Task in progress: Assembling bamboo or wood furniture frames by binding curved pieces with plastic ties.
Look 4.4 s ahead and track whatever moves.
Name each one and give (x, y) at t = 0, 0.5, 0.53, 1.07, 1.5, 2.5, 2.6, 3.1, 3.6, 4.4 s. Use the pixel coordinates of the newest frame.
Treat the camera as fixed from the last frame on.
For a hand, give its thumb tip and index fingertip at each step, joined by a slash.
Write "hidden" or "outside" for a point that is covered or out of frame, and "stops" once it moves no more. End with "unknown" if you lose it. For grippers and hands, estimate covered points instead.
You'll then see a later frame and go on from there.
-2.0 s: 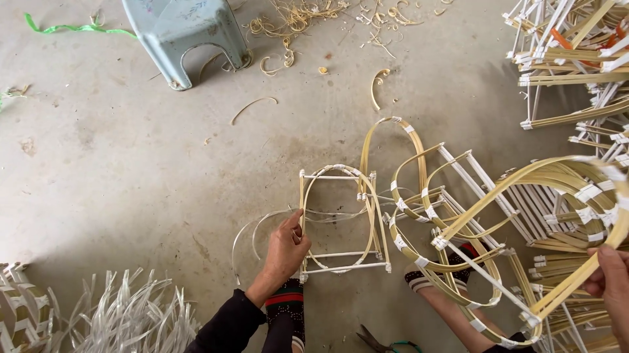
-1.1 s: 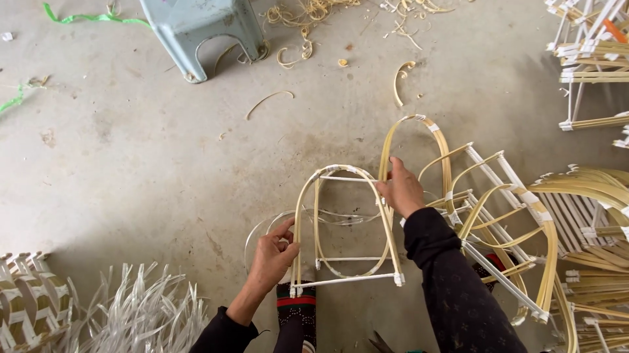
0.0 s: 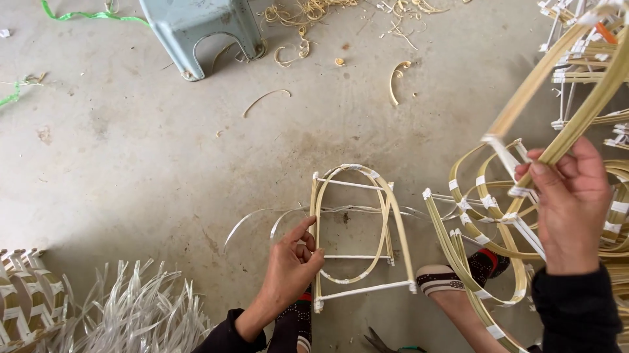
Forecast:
thick U-shaped bamboo frame with white crossbar: (360, 235) (363, 228) (363, 228) (352, 210) (348, 217) (351, 213) (350, 213) (352, 212) (377, 240) (325, 261)
U-shaped bamboo frame with white crossbar: (555, 103) (600, 147) (589, 153) (387, 235) (350, 220) (351, 217) (350, 217) (353, 215) (383, 225) (413, 192)
left hand: (317, 255)/(311, 219) (325, 247)/(321, 212) (325, 244)/(321, 210) (315, 223)/(312, 195) (310, 227)/(306, 212) (322, 227)/(312, 209) (321, 228)/(312, 211) (322, 220)/(313, 203) (332, 213)/(326, 193) (323, 233)/(327, 216)
right hand: (539, 161)/(555, 141) (550, 229)/(565, 218) (542, 231)/(556, 220) (436, 227)/(436, 229) (398, 211)/(391, 208) (387, 222)/(394, 208) (388, 222)/(394, 208) (389, 221)/(395, 213) (389, 257)/(378, 257) (418, 228)/(408, 218)

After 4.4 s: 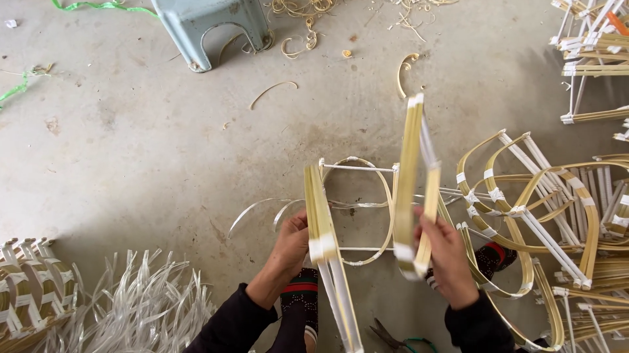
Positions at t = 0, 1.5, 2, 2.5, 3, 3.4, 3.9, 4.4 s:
thick U-shaped bamboo frame with white crossbar: (327, 255) hidden hidden (470, 318) (453, 346) outside outside outside
U-shaped bamboo frame with white crossbar: (417, 186) (442, 234) stops
right hand: (422, 223)/(412, 212) outside outside outside outside/(444, 341) outside/(435, 342) outside/(435, 329) outside/(426, 338)

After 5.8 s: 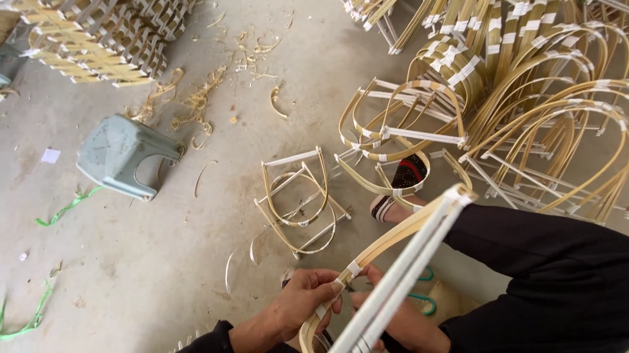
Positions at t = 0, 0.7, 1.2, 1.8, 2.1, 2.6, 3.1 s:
thick U-shaped bamboo frame with white crossbar: (383, 270) (391, 275) (358, 243) (275, 208) (357, 229) (365, 254) (362, 264)
dark-handled knife: (374, 316) (377, 320) (372, 310) (387, 298) (394, 292) (377, 312) (376, 318)
left hand: (338, 285)/(348, 289) (337, 291)/(351, 293) (342, 290)/(352, 284) (319, 266)/(335, 261) (319, 258)/(333, 245) (329, 263)/(337, 266) (330, 271)/(337, 274)
right hand: (359, 295)/(351, 274) (359, 297)/(347, 285) (356, 287)/(349, 277) (348, 250)/(342, 228) (374, 257)/(363, 258) (350, 276)/(337, 261) (348, 285)/(342, 274)

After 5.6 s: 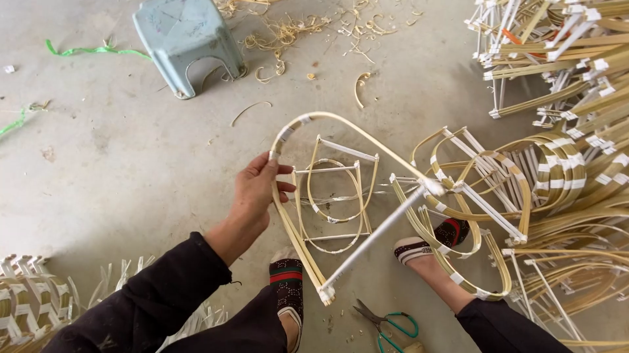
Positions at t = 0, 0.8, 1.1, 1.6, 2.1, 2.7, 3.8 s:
thick U-shaped bamboo frame with white crossbar: (344, 201) (254, 113) (220, 125) (327, 200) (349, 185) (338, 206) (334, 208)
U-shaped bamboo frame with white crossbar: (340, 181) (339, 163) (355, 162) (333, 205) (333, 205) hidden hidden
U-shaped bamboo frame with white crossbar: (434, 216) (434, 216) (434, 216) (434, 216) (434, 216) (444, 225) (334, 204)
left hand: (273, 159)/(280, 153) (183, 80)/(190, 77) (165, 87)/(176, 83) (296, 147)/(299, 142) (321, 228)/(335, 214) (311, 206)/(298, 188) (303, 200)/(295, 189)

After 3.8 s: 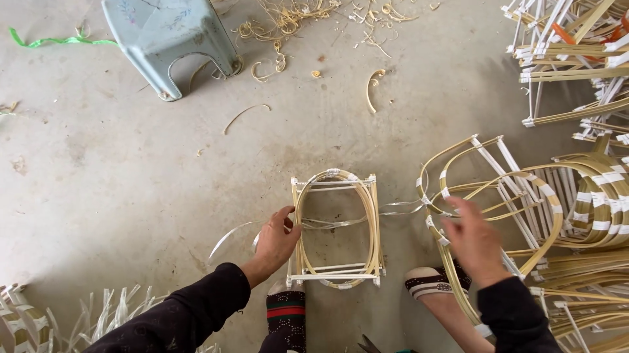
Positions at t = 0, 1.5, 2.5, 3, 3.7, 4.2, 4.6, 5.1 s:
U-shaped bamboo frame with white crossbar: (521, 221) (342, 230) (339, 233) hidden hidden hidden hidden hidden
U-shaped bamboo frame with white crossbar: (462, 178) (462, 178) (462, 178) (456, 183) (341, 233) (339, 229) (339, 229) hidden
U-shaped bamboo frame with white crossbar: (486, 186) (486, 186) (486, 186) (486, 186) (485, 216) (499, 177) (516, 157) (344, 220)
left hand: (301, 223)/(292, 208) (306, 224)/(290, 203) (295, 223)/(290, 205) (306, 228)/(297, 196) (301, 210)/(291, 191) (295, 202)/(286, 188) (297, 214)/(277, 186) (284, 204)/(290, 203)
right hand: (440, 226)/(445, 205) (452, 205)/(445, 187) (391, 206)/(388, 193) (449, 217)/(449, 210) (464, 245)/(452, 222) (521, 216)/(521, 201) (579, 210)/(586, 173) (397, 191)/(398, 174)

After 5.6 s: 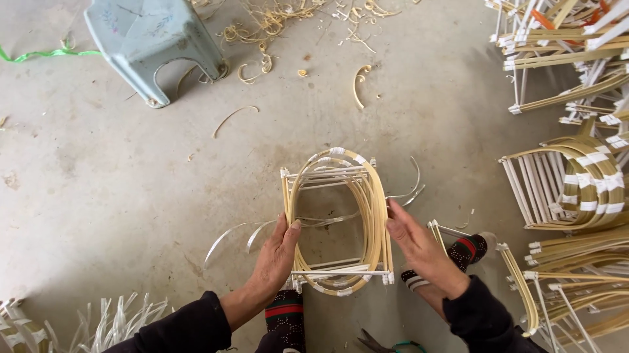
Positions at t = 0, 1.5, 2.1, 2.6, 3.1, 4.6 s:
U-shaped bamboo frame with white crossbar: (337, 216) (347, 228) stops
clear plastic tie strip: (307, 221) (307, 221) (307, 221) (307, 221) (290, 220) (300, 230)
right hand: (394, 224)/(392, 200) (400, 245)/(406, 214) (402, 233)/(403, 207) (358, 216)/(353, 198) (333, 226)/(329, 222) (322, 255)/(309, 248)

